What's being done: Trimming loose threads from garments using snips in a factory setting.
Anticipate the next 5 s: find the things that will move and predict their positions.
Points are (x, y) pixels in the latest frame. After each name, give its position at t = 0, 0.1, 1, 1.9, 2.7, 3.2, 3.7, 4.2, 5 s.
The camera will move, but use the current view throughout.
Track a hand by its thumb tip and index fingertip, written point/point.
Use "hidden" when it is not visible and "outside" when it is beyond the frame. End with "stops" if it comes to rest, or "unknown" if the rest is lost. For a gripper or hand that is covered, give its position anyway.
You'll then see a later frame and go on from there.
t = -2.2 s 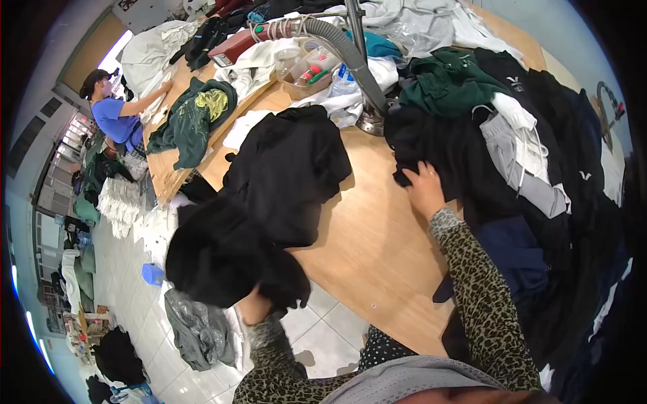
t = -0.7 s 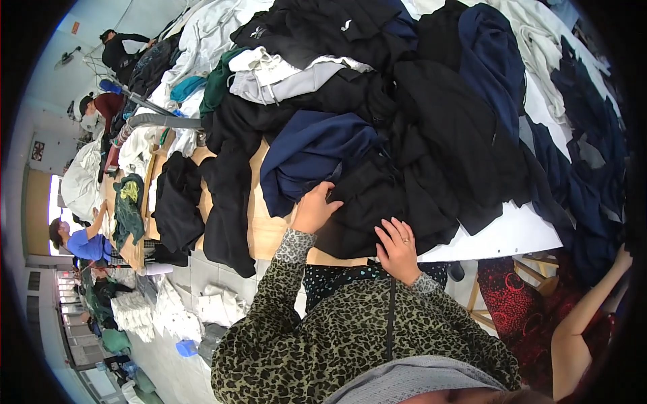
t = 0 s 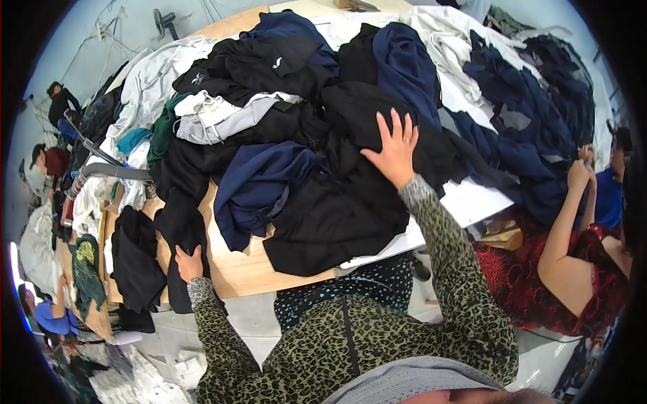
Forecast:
black shorts with white label: (364, 182) (364, 182) (339, 144) (327, 175) (296, 198) (301, 196) (317, 204) stops
large black garment: (382, 121) (378, 118) (334, 89) stops
left hand: (198, 246)/(175, 244) (197, 248)/(175, 247) (197, 244)/(176, 244) (221, 191)/(221, 185) (281, 162)/(272, 156) (259, 244)/(255, 234) (259, 251)/(259, 247) (283, 255)/(282, 249) (281, 257)/(281, 252)
right hand: (369, 149)/(380, 114) (379, 130)/(380, 109) (351, 171)/(354, 159) (358, 122)/(348, 102) (314, 178)/(323, 161) (377, 190)/(376, 182) (394, 210)/(391, 204) (381, 219)/(380, 210) (362, 208)/(358, 192)

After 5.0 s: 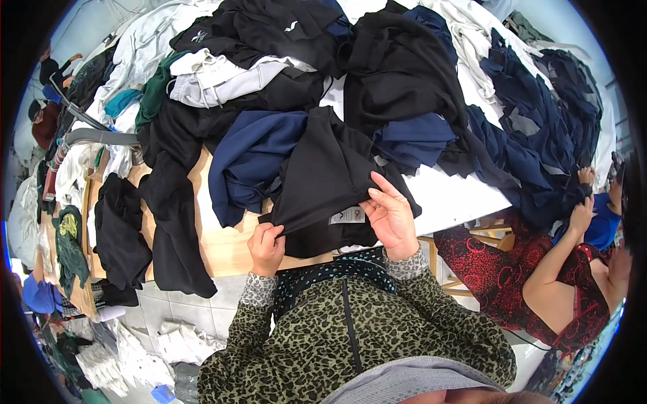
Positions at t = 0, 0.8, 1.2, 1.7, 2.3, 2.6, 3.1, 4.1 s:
metal thread snips: hidden hidden hidden hidden hidden (321, 225) (326, 203) (333, 211)
left hand: (278, 232)/(280, 228) (310, 236)/(305, 226) (353, 202)/(349, 194) (347, 197)/(347, 196) (343, 197)/(344, 197) (333, 183)/(337, 187) (348, 205)/(341, 178) (335, 204)/(336, 192)
right hand: (373, 190)/(370, 172) (368, 198)/(377, 171) (361, 208)/(375, 177) (360, 209)/(374, 177) (358, 208)/(368, 178) (357, 196)/(357, 174) (357, 191)/(364, 168) (354, 204)/(361, 179)

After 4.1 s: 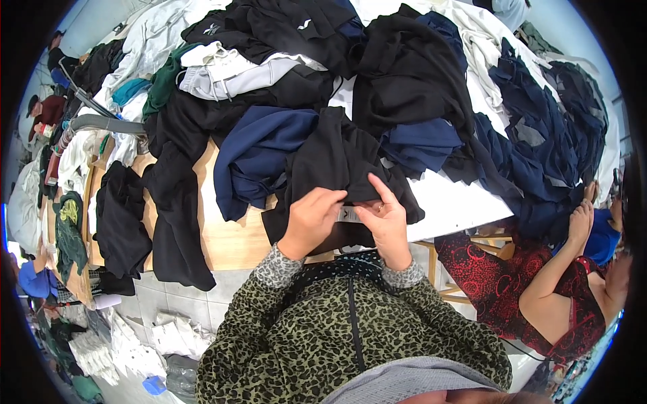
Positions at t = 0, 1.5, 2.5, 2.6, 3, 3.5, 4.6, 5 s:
metal thread snips: (339, 210) hidden hidden hidden hidden hidden (319, 234) hidden
left hand: (341, 204)/(343, 192) (338, 212)/(345, 205) (345, 193)/(346, 194) (340, 190)/(341, 193) (342, 192)/(345, 191) (347, 200)/(347, 187) (333, 200)/(334, 191) (335, 203)/(333, 197)
right hand: (360, 204)/(368, 180) (373, 181)/(369, 173) (355, 205)/(367, 171) (354, 204)/(367, 170) (355, 204)/(366, 172) (353, 205)/(366, 173) (354, 202)/(370, 173) (353, 203)/(380, 173)

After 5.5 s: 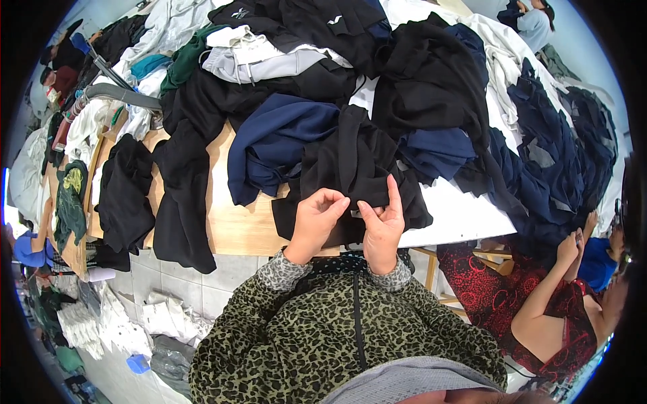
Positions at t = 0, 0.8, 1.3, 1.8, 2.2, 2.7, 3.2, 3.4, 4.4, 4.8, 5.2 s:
metal thread snips: hidden hidden (326, 242) (335, 224) (342, 210) (344, 206) (340, 203) (337, 209) (338, 202) stops
left hand: (347, 198)/(345, 202) (350, 201)/(349, 203) (345, 201)/(343, 205) (324, 208)/(320, 182) (343, 222)/(342, 188) (343, 217)/(340, 196) (342, 214)/(337, 191) (351, 211)/(348, 191) (344, 214)/(338, 186) stops
right hand: (361, 204)/(390, 176) (359, 205)/(390, 177) (359, 206)/(386, 178) (365, 201)/(379, 178) (367, 203)/(378, 180) (363, 205)/(374, 183) stops

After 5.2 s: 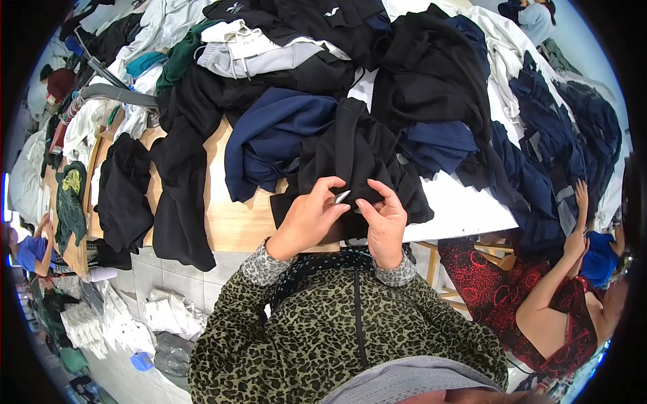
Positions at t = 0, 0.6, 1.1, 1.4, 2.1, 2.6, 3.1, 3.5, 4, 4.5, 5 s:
black shorts with white label: (352, 162) (353, 160) (353, 161) (355, 160) (354, 165) (319, 165) (302, 170) (252, 175) outside (309, 133) (318, 152)
metal thread snips: (340, 198) (338, 199) (343, 202) (346, 205) (315, 167) (197, 154) (140, 155) (90, 156) hidden (359, 260) (266, 245)
left hand: (346, 209)/(340, 182) (355, 202)/(352, 184) (340, 185)/(337, 179) (346, 199)/(352, 186) (331, 172)/(331, 175) (208, 139)/(208, 142) (149, 135)/(152, 135) (97, 135)/(100, 130) unknown
right hand: (361, 201)/(369, 180) (366, 199)/(373, 177) (369, 198)/(378, 175) (367, 198)/(374, 173) (366, 167)/(363, 175) (366, 207)/(387, 178) (382, 198)/(406, 177) (313, 168)/(320, 162) unknown

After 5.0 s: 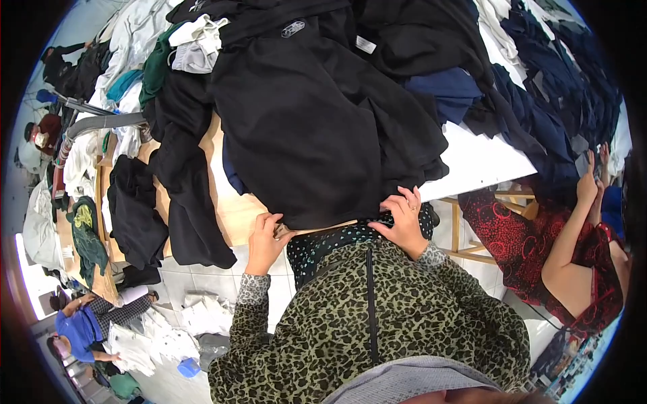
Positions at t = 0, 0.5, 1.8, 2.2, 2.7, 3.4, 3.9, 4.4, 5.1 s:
black shorts with white label: (313, 126) (312, 123) (316, 126) (315, 122) (315, 121) (315, 122) (315, 120) (313, 118) (303, 115)
metal thread snips: (280, 231) (273, 234) (249, 240) (241, 238) (240, 233) (238, 227) (234, 221) (231, 221) hidden
left hand: (290, 231)/(280, 216) (279, 226)/(278, 219) (248, 229)/(248, 225) (242, 230)/(242, 225) (234, 228)/(233, 224) (233, 212)/(240, 210) (234, 207)/(238, 205) (236, 208)/(241, 210) (362, 198)/(361, 189)
right hand: (377, 220)/(386, 207) (380, 208)/(382, 200) (404, 192)/(407, 182) (390, 189)/(396, 191) (395, 185)/(400, 188) (393, 171)/(386, 166) (394, 164)/(389, 151) (387, 183)/(382, 161) (378, 186)/(370, 166)

